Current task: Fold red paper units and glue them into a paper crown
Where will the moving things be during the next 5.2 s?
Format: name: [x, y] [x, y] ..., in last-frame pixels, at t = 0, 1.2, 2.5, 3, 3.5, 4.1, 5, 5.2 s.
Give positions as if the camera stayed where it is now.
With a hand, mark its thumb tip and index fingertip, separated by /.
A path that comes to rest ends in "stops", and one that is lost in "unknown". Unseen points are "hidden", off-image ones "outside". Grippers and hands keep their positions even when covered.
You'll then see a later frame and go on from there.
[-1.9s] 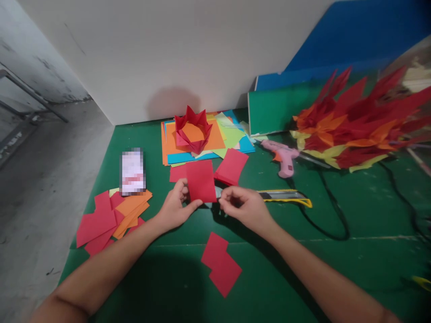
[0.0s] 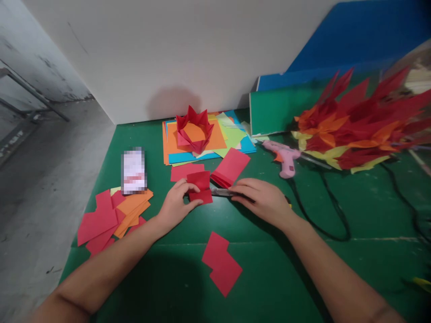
yellow utility knife: [248, 196] [240, 199] [238, 202] [236, 203] [245, 188] [251, 191] [264, 175] [266, 180]
red paper sheet: [199, 187] [198, 185] [200, 186] [199, 187] [199, 187] [197, 183] [193, 175] [193, 175]
left hand: [200, 199]/[198, 193] [198, 195]/[205, 193] [194, 192]/[205, 189] [190, 190]/[205, 189] [199, 198]/[202, 183] [198, 193]/[198, 179] [199, 196]/[201, 184] [200, 196]/[202, 188]
right hand: [233, 195]/[229, 191] [237, 199]/[225, 197] [228, 201]/[218, 199] [226, 203]/[215, 201] [243, 188]/[235, 182] [220, 228]/[209, 227] [259, 173]/[255, 164] [240, 184]/[234, 177]

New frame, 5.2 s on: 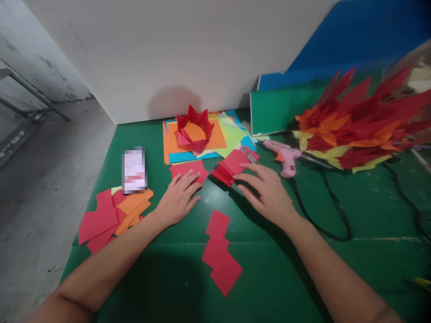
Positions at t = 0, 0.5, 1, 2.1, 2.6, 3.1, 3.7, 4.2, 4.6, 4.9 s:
red paper sheet: [232, 165] [229, 168] [202, 176] [202, 180] [206, 184] [206, 185] [205, 184] [206, 184] [203, 182] [200, 180]
small red paper rectangle: [218, 225] [218, 226] [221, 247] hidden hidden hidden hidden hidden hidden hidden
left hand: [200, 195]/[202, 188] [211, 227]/[224, 219] [193, 183]/[188, 175] [207, 197]/[201, 196] [209, 201]/[198, 180] [206, 199]/[210, 201] [206, 199]/[211, 200] [207, 201]/[212, 198] [204, 200]/[210, 194] [201, 197]/[207, 192]
right hand: [240, 184]/[234, 177] [240, 186]/[235, 163] [226, 205]/[218, 208] [213, 197]/[219, 200] [212, 198]/[217, 201] [211, 197]/[218, 202] [213, 194]/[219, 201] [209, 205]/[208, 206] [211, 201]/[216, 205] [215, 197]/[219, 200]

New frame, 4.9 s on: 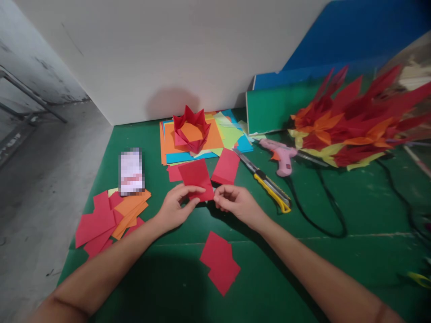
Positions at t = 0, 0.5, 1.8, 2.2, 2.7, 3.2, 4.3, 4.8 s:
yellow utility knife: [263, 179] [263, 179] [261, 176] [238, 198] [244, 187] [238, 200] [237, 195] [236, 195]
red paper sheet: [197, 180] [206, 182] [194, 181] [192, 183] [194, 184] [196, 186] [196, 190] [195, 191]
left hand: [198, 197]/[204, 192] [201, 201]/[206, 190] [200, 196]/[201, 191] [196, 197]/[195, 194] [193, 196]/[193, 182] [196, 200]/[191, 193] [191, 194]/[195, 194] [188, 191]/[200, 191]
right hand: [211, 197]/[216, 200] [208, 200]/[213, 205] [254, 173]/[252, 163] [234, 199]/[222, 192] [239, 190]/[230, 181] [235, 198]/[221, 190] [236, 197]/[220, 196] [232, 194]/[212, 197]

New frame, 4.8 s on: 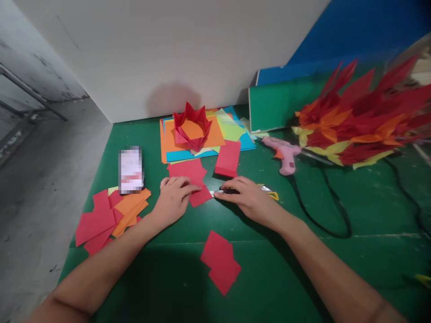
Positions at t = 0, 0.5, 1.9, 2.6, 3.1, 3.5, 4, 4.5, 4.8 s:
yellow utility knife: [237, 194] [236, 198] [251, 187] stops
red paper sheet: [196, 189] [196, 189] [197, 185] [194, 177] [195, 175] hidden hidden hidden hidden
red paper sheet: [228, 158] [228, 158] [228, 156] [230, 156] [238, 157] [200, 191] [198, 187] stops
small red paper rectangle: hidden hidden [213, 221] [213, 221] [219, 254] hidden hidden hidden hidden
left hand: [189, 190]/[201, 190] [189, 190]/[201, 189] [203, 201]/[196, 189] [194, 191]/[192, 192] [217, 251]/[236, 251] [198, 190]/[195, 177] [203, 199]/[201, 186] [207, 200]/[201, 184] [208, 199]/[201, 184]
right hand: [234, 193]/[212, 195] [231, 198]/[210, 200] [239, 178]/[234, 169] [240, 172]/[243, 177] [253, 169]/[251, 168] [224, 206]/[213, 204] [209, 202]/[214, 204] [210, 197]/[214, 198] [209, 196]/[217, 202]

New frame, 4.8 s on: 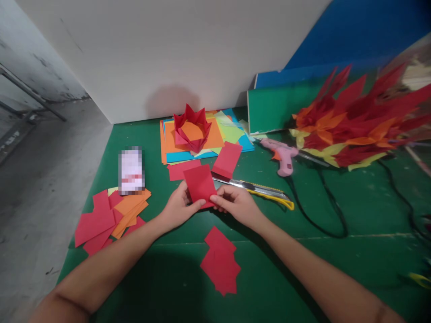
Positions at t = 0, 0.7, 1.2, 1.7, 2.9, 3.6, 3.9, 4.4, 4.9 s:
yellow utility knife: [251, 188] [251, 188] [251, 188] [251, 188] [247, 187] [242, 192] [240, 191] [239, 196] [236, 199]
red paper sheet: [201, 187] [200, 187] [199, 187] [214, 176] [194, 179] [195, 182] stops
left hand: [207, 199]/[201, 185] [208, 203]/[199, 188] [207, 205]/[198, 188] [197, 194]/[189, 179] [195, 192]/[195, 190] [192, 190]/[197, 183] [187, 188]/[198, 188] stops
right hand: [209, 196]/[216, 203] [208, 199]/[215, 205] [210, 203]/[219, 210] [218, 193]/[226, 199] [239, 186]/[238, 184] [235, 193]/[222, 192] [233, 191]/[219, 192] [232, 196]/[217, 197] [227, 198]/[213, 199]

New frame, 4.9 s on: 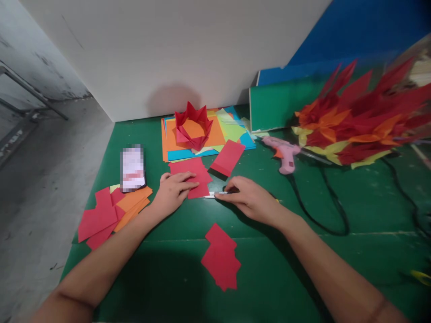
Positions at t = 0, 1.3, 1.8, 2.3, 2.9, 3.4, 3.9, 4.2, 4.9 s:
yellow utility knife: [237, 196] [238, 200] [251, 184] stops
red paper sheet: [195, 182] [196, 182] [194, 178] [192, 172] hidden hidden hidden hidden hidden
red paper sheet: [228, 159] [228, 159] [228, 159] [227, 159] [199, 172] [201, 172] [203, 177] [207, 178] [208, 179]
small red paper rectangle: hidden hidden [209, 209] [211, 227] stops
left hand: [187, 186]/[198, 186] [191, 184]/[197, 182] [203, 199]/[196, 172] [203, 203]/[205, 191] [192, 182]/[192, 165] [195, 183]/[198, 172] [201, 190]/[199, 178] [206, 194]/[204, 182] [207, 196]/[202, 178]
right hand: [228, 196]/[213, 196] [233, 197]/[220, 199] [224, 206]/[213, 200] [228, 186]/[222, 180] [221, 205]/[204, 197] [221, 198]/[206, 190] [209, 198]/[212, 192] [208, 198]/[210, 202] [208, 196]/[209, 202]

